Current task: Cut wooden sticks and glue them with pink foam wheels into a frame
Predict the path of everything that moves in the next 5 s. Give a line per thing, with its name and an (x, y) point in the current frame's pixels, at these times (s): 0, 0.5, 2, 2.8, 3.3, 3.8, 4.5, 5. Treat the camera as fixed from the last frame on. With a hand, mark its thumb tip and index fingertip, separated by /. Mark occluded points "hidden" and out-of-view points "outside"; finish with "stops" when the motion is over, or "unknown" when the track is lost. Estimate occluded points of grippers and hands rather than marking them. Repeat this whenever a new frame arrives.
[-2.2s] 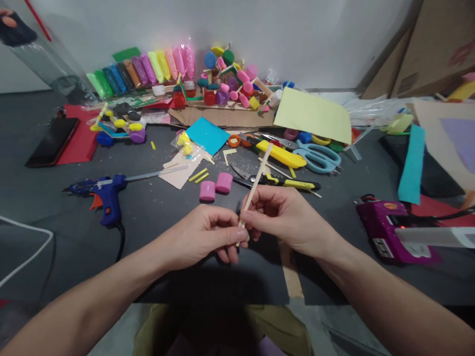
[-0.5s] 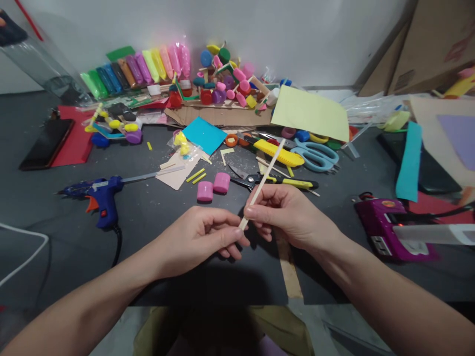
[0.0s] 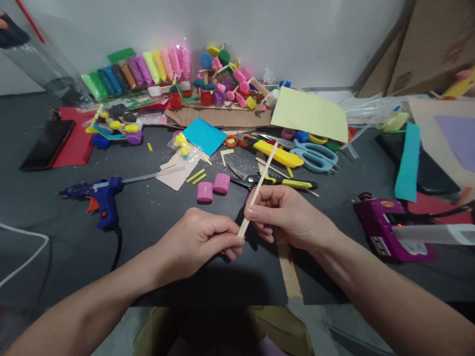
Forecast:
long wooden stick: (259, 187) (263, 184) (216, 141) (212, 134) (214, 133) (218, 132) (231, 150) (229, 150)
short wooden stick piece: (243, 228) (243, 222) (211, 183) (206, 179) (206, 180) (205, 187) (214, 198) (213, 198)
black and yellow snips: (262, 183) (262, 183) (262, 183) (262, 183) (263, 184) (262, 182) (251, 198) (248, 199)
left hand: (245, 237)/(240, 254) (246, 230)/(252, 237) (216, 188)/(219, 198) (211, 187)/(215, 198) (209, 186)/(215, 198) (208, 193)/(213, 207) (215, 206)/(220, 222) (213, 204)/(217, 222)
right hand: (242, 217)/(253, 217) (242, 214)/(251, 214) (293, 168)/(292, 172) (296, 159)/(292, 163) (278, 203)/(281, 183) (291, 207)/(268, 178) (283, 223)/(257, 197) (279, 222)/(255, 198)

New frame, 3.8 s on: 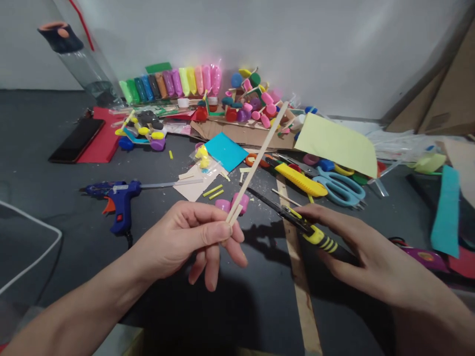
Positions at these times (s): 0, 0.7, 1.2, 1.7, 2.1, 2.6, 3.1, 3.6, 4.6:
long wooden stick: (258, 161) (267, 182) (265, 181) (262, 178) (272, 174) (263, 170) (261, 171) (260, 174) (260, 175)
short wooden stick piece: (235, 216) (243, 229) (242, 228) (240, 221) (227, 212) (199, 235) (196, 238) (191, 235) (186, 225)
black and yellow snips: (302, 223) (286, 239) (282, 239) (281, 236) (293, 227) (277, 233) (273, 233) (272, 237) (270, 237)
left hand: (238, 224)/(242, 240) (244, 239)/(248, 258) (242, 237)/(245, 258) (243, 227)/(247, 243) (235, 224)/(233, 231) (232, 217)/(228, 230) (229, 214)/(233, 232) (231, 214)/(236, 235) (232, 211)/(235, 237)
right hand: (317, 245)/(293, 209) (307, 262)/(279, 227) (302, 260)/(277, 227) (302, 255)/(276, 226) (307, 247)/(283, 221) (295, 250)/(275, 223) (290, 250)/(271, 226) (288, 256)/(269, 225) (281, 255)/(266, 227)

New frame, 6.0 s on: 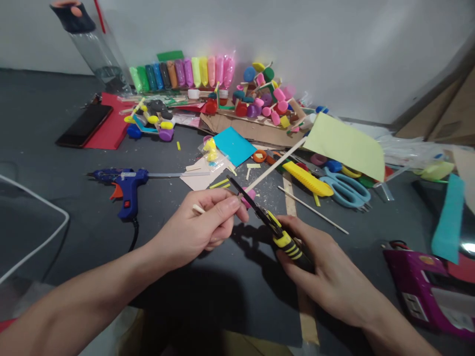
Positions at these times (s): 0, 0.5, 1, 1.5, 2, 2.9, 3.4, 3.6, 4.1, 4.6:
long wooden stick: (271, 169) (272, 163) (274, 169) (271, 158) (290, 184) hidden hidden (279, 228) stops
short wooden stick piece: (199, 209) (201, 214) (200, 211) (197, 211) (211, 223) (226, 237) (235, 244) (226, 231) (221, 231) (215, 225)
short wooden stick piece: hidden hidden hidden hidden hidden hidden (265, 232) (263, 226) (258, 223) (254, 216)
black and yellow snips: (276, 229) (273, 225) (275, 229) (284, 228) (296, 203) (299, 204) (299, 204) (299, 204) (297, 209) (321, 216)
left hand: (244, 198)/(245, 223) (238, 193)/(236, 210) (243, 195)/(241, 212) (237, 190)/(237, 208) (241, 206)/(239, 219) (252, 236)/(246, 250) (268, 231)/(264, 244) (269, 225)/(264, 236) (260, 221)/(262, 232) (251, 215)/(261, 232)
right hand: (283, 253)/(268, 227) (276, 247)/(268, 219) (279, 248)/(268, 225) (288, 246)/(277, 216) (295, 219)/(308, 199) (270, 237)/(270, 254) (275, 220)/(260, 217) (290, 214)/(290, 206) (298, 228)/(310, 206) (312, 233)/(304, 202)

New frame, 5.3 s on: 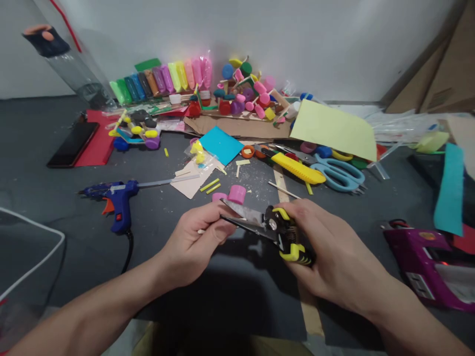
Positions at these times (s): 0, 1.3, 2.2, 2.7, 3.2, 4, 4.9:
short wooden stick piece: (201, 231) (198, 230) (199, 230) (198, 228) (198, 224) (195, 223) (197, 227)
short wooden stick piece: hidden (232, 213) (236, 216) (237, 217) (236, 217) (234, 218) (223, 207)
black and yellow snips: (282, 232) (287, 222) (289, 226) (281, 233) (281, 235) (287, 232) (280, 233)
left hand: (230, 221)/(236, 234) (232, 214)/(235, 220) (233, 215)/(242, 225) (228, 218)/(233, 241) (232, 219)/(245, 237) (233, 213)/(238, 230) (236, 216)/(237, 228)
right hand: (284, 241)/(271, 216) (283, 233)/(274, 214) (284, 237)/(276, 219) (282, 245)/(270, 222) (282, 245)/(273, 232) (283, 241)/(273, 221) (290, 245)/(276, 228)

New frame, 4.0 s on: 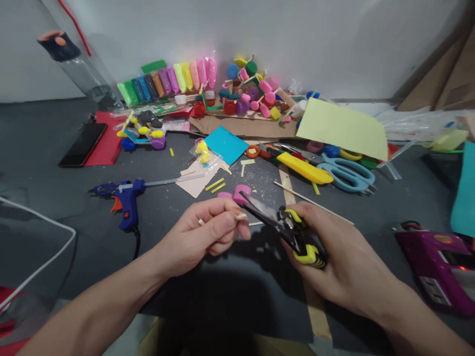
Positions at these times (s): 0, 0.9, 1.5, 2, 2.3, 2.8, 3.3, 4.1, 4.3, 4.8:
long wooden stick: (258, 223) (258, 223) (258, 223) (257, 227) (253, 211) (231, 223) (239, 236) (246, 233) (255, 234) (255, 230)
short wooden stick piece: (202, 222) (204, 225) (224, 224) (223, 224) (222, 224) (234, 231) (241, 232) hidden hidden hidden
short wooden stick piece: (240, 217) (228, 207) (222, 202) (225, 216) (218, 210) (232, 217) hidden hidden hidden hidden
black and yellow snips: (293, 231) (287, 233) (298, 198) stops
left hand: (239, 212)/(244, 229) (242, 215)/(243, 227) (236, 194)/(229, 215) (229, 190)/(252, 197) (228, 191)/(245, 189) (243, 198)/(265, 207) (250, 204)/(266, 213) (259, 216)/(271, 205) (267, 225)/(272, 210) (263, 216)/(275, 218)
right hand: (289, 241)/(279, 221) (296, 245)/(281, 228) (293, 208)/(308, 196) (267, 222)/(272, 233) (280, 219)/(281, 230) (251, 233)/(248, 228) (248, 234)/(246, 208) (255, 228)/(251, 234) stops

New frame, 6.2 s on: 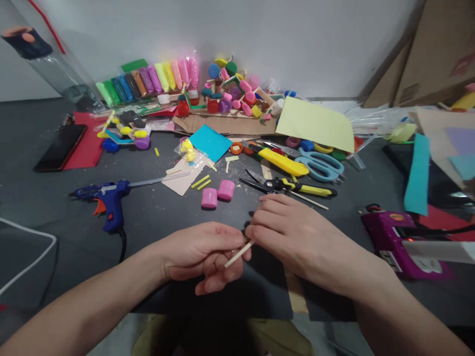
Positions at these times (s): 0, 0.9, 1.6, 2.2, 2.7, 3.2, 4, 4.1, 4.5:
long wooden stick: (240, 253) (242, 211) (239, 196) (246, 204) (245, 204) (251, 201) (258, 200) stops
short wooden stick piece: hidden (235, 217) (230, 209) (237, 216) (237, 213) (240, 226) (245, 227) (245, 226) (243, 223)
short wooden stick piece: hidden (238, 218) (233, 209) (240, 215) (240, 214) (243, 228) (248, 229) (247, 228) (246, 225)
left hand: (250, 235)/(248, 259) (246, 225)/(249, 235) (245, 217)/(251, 225) (252, 227)/(256, 234) (251, 222)/(256, 235) (257, 240)/(263, 234) (252, 235)/(258, 241) (252, 234)/(259, 236) (256, 229)/(259, 243)
right hand: (254, 235)/(254, 246) (263, 204)/(261, 194) (235, 227)/(240, 189) (235, 216)/(230, 222) (232, 216)/(239, 224) (238, 211)/(246, 219) (243, 209)/(252, 222) (244, 210)/(251, 220) (240, 211)/(249, 224)

